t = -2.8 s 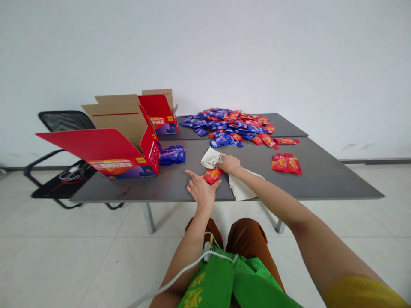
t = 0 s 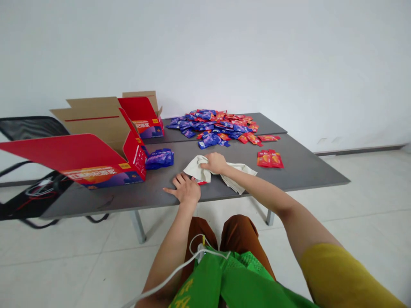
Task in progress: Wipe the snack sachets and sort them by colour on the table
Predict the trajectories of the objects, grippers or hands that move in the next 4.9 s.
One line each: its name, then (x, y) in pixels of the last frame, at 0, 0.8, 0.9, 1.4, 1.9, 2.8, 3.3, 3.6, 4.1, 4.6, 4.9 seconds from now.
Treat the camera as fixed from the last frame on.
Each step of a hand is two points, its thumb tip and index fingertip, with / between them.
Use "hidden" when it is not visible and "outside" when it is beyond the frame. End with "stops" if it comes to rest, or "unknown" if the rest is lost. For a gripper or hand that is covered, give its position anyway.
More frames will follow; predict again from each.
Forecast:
white cloth: (217, 172) (223, 144) (225, 158) (230, 179) (223, 177) (223, 178) (233, 181) (239, 183) (234, 181) (241, 176) (239, 172)
red snack sachet: (202, 181) (200, 169) (197, 170) (188, 153) (267, 157) (276, 164) (266, 162) stops
blue snack sachet: hidden hidden hidden hidden (209, 142) (209, 142) (209, 142) (206, 138) (198, 142) (192, 163) (206, 177)
left hand: (191, 179)/(185, 174) (206, 176)/(193, 173) (202, 178)/(191, 173) (187, 167)/(181, 158) (269, 158)/(271, 156) (273, 164)/(273, 159) (253, 159)/(257, 154) (219, 142)/(219, 140) (200, 143)/(197, 141) (192, 164)/(191, 163) (214, 192)/(214, 188)
right hand: (201, 166)/(205, 163) (221, 134)/(219, 139) (217, 146)/(219, 147) (210, 173)/(209, 167) stops

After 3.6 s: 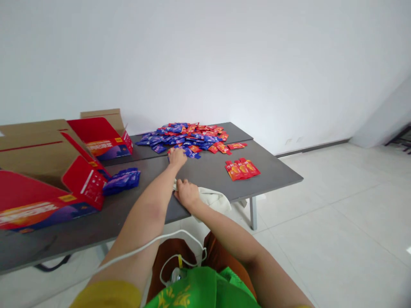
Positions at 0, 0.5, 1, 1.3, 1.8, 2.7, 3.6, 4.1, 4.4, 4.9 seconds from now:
white cloth: (207, 197) (201, 196) (207, 190) (200, 188) (189, 189) (194, 190) (205, 182) (186, 200) (194, 200) (187, 195)
blue snack sachet: (173, 154) (166, 158) (153, 184) (168, 197) (168, 200) (169, 199) (171, 195) (166, 207) (160, 203) (164, 192)
left hand: (187, 157)/(187, 154) (168, 160)/(165, 158) (150, 186)/(151, 185) (176, 214)/(178, 208) (173, 212)/(176, 208) (174, 213)/(176, 210) (175, 206)/(170, 199) (156, 202)/(157, 200) (154, 203)/(157, 196) (155, 204)/(157, 200)
right hand: (177, 191)/(179, 187) (178, 192)/(181, 187) (184, 182)/(188, 178) (174, 178)/(185, 174) (163, 188)/(168, 182) (171, 188)/(168, 182) (187, 169)/(185, 163) (169, 198)/(163, 194) (169, 197)/(166, 194) (161, 205)/(158, 200)

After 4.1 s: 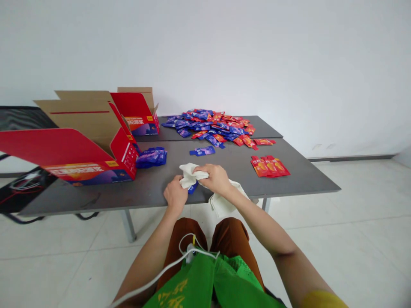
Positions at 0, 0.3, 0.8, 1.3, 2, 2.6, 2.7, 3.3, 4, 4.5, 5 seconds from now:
white cloth: (215, 184) (219, 186) (214, 180) (217, 175) (217, 171) (204, 174) (206, 174) (211, 179) (212, 176) (222, 182) (235, 172)
blue snack sachet: (192, 187) (188, 183) (192, 173) (189, 182) (191, 178) (170, 176) (165, 170) (155, 155) (143, 158) (157, 155) (157, 155)
blue snack sachet: (203, 151) (203, 151) (203, 151) (203, 151) (203, 151) (203, 151) (203, 151) (203, 151) (203, 151) (205, 147) (194, 177)
left hand: (184, 181)/(184, 179) (183, 181)/(184, 176) (183, 183)/(184, 180) (182, 182)/(184, 177) (184, 180)/(178, 175) (163, 174)/(143, 174) (160, 172)/(140, 170) (156, 149)/(157, 145) (168, 149)/(162, 149) (212, 157)/(215, 147) (191, 181)/(200, 181)
right hand: (200, 179)/(194, 174) (196, 178)/(192, 175) (190, 185)/(186, 179) (194, 172)/(193, 167) (197, 164)/(197, 160) (204, 179)/(204, 166) (205, 183)/(205, 171) (215, 181)/(216, 177) (217, 181)/(216, 173) (224, 184)/(222, 174) (236, 161)/(234, 157)

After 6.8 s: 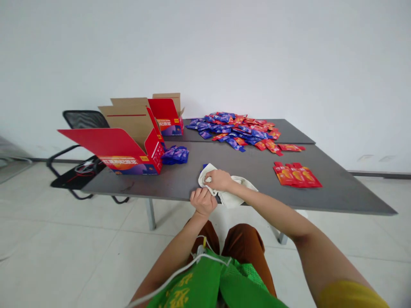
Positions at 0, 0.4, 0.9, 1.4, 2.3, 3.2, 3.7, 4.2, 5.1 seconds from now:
white cloth: (223, 187) (218, 179) (218, 184) (231, 165) (213, 185) (214, 185) (216, 185) (236, 175) (239, 175)
blue snack sachet: (207, 178) (207, 182) (203, 181) (207, 179) (200, 182) (208, 173) (205, 181) (190, 175) (177, 151)
left hand: (209, 195)/(210, 198) (209, 194)/(211, 193) (211, 195)/(211, 196) (218, 187)/(204, 182) (200, 177)/(202, 180) (197, 181)/(200, 183) (198, 179)/(201, 182) (178, 172)/(180, 179) (187, 158)/(178, 156)
right hand: (205, 181)/(206, 179) (204, 171)/(208, 167) (201, 176)/(205, 173) (226, 150)/(226, 150) (210, 171)/(209, 167) (207, 182)/(196, 181) (212, 178)/(200, 177) (226, 168)/(218, 164) (227, 168)/(221, 163)

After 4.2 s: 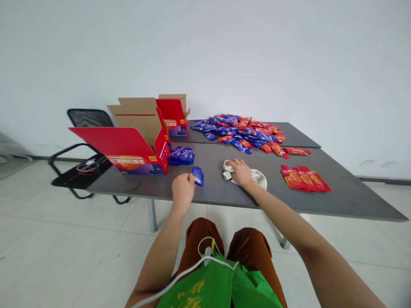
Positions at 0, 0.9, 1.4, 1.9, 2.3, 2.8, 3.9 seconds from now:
white cloth: (244, 176) (247, 176) (246, 178) (256, 185) (265, 190) (267, 182) (248, 173)
blue snack sachet: (198, 175) (184, 152) (188, 151) (195, 149) stops
red snack sachet: (225, 139) (225, 139) (225, 139) (229, 139) (226, 138) (219, 174) (225, 183)
left hand: (188, 172)/(190, 179) (194, 159)/(185, 156) (199, 154)/(195, 152) (227, 144)/(225, 138) (222, 143)/(222, 140) (216, 160)/(225, 159) (226, 197)/(231, 190)
right hand: (234, 169)/(226, 165) (236, 169)/(229, 164) (235, 168)/(230, 165) (241, 174)/(237, 172) (253, 178)/(246, 172) (264, 173)/(260, 163) (234, 168)/(226, 165)

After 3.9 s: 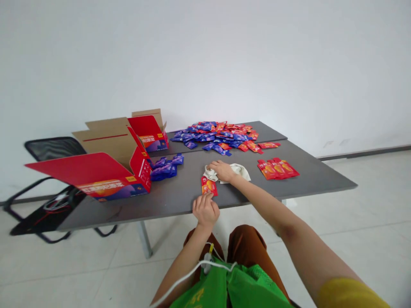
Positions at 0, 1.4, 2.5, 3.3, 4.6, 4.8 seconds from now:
white cloth: (228, 173) (223, 172) (226, 187) (219, 204) (234, 190) (234, 191)
red snack sachet: (209, 187) (207, 183) (204, 194) hidden (235, 143) (257, 157)
left hand: (210, 200)/(214, 192) (216, 195)/(207, 188) (203, 191)/(208, 190) (203, 197)/(206, 194) (233, 157)/(234, 155) (258, 163)/(258, 158)
right hand: (215, 170)/(207, 169) (211, 169)/(205, 165) (215, 180)/(207, 175) (207, 192)/(197, 191) (207, 194)/(204, 185) unknown

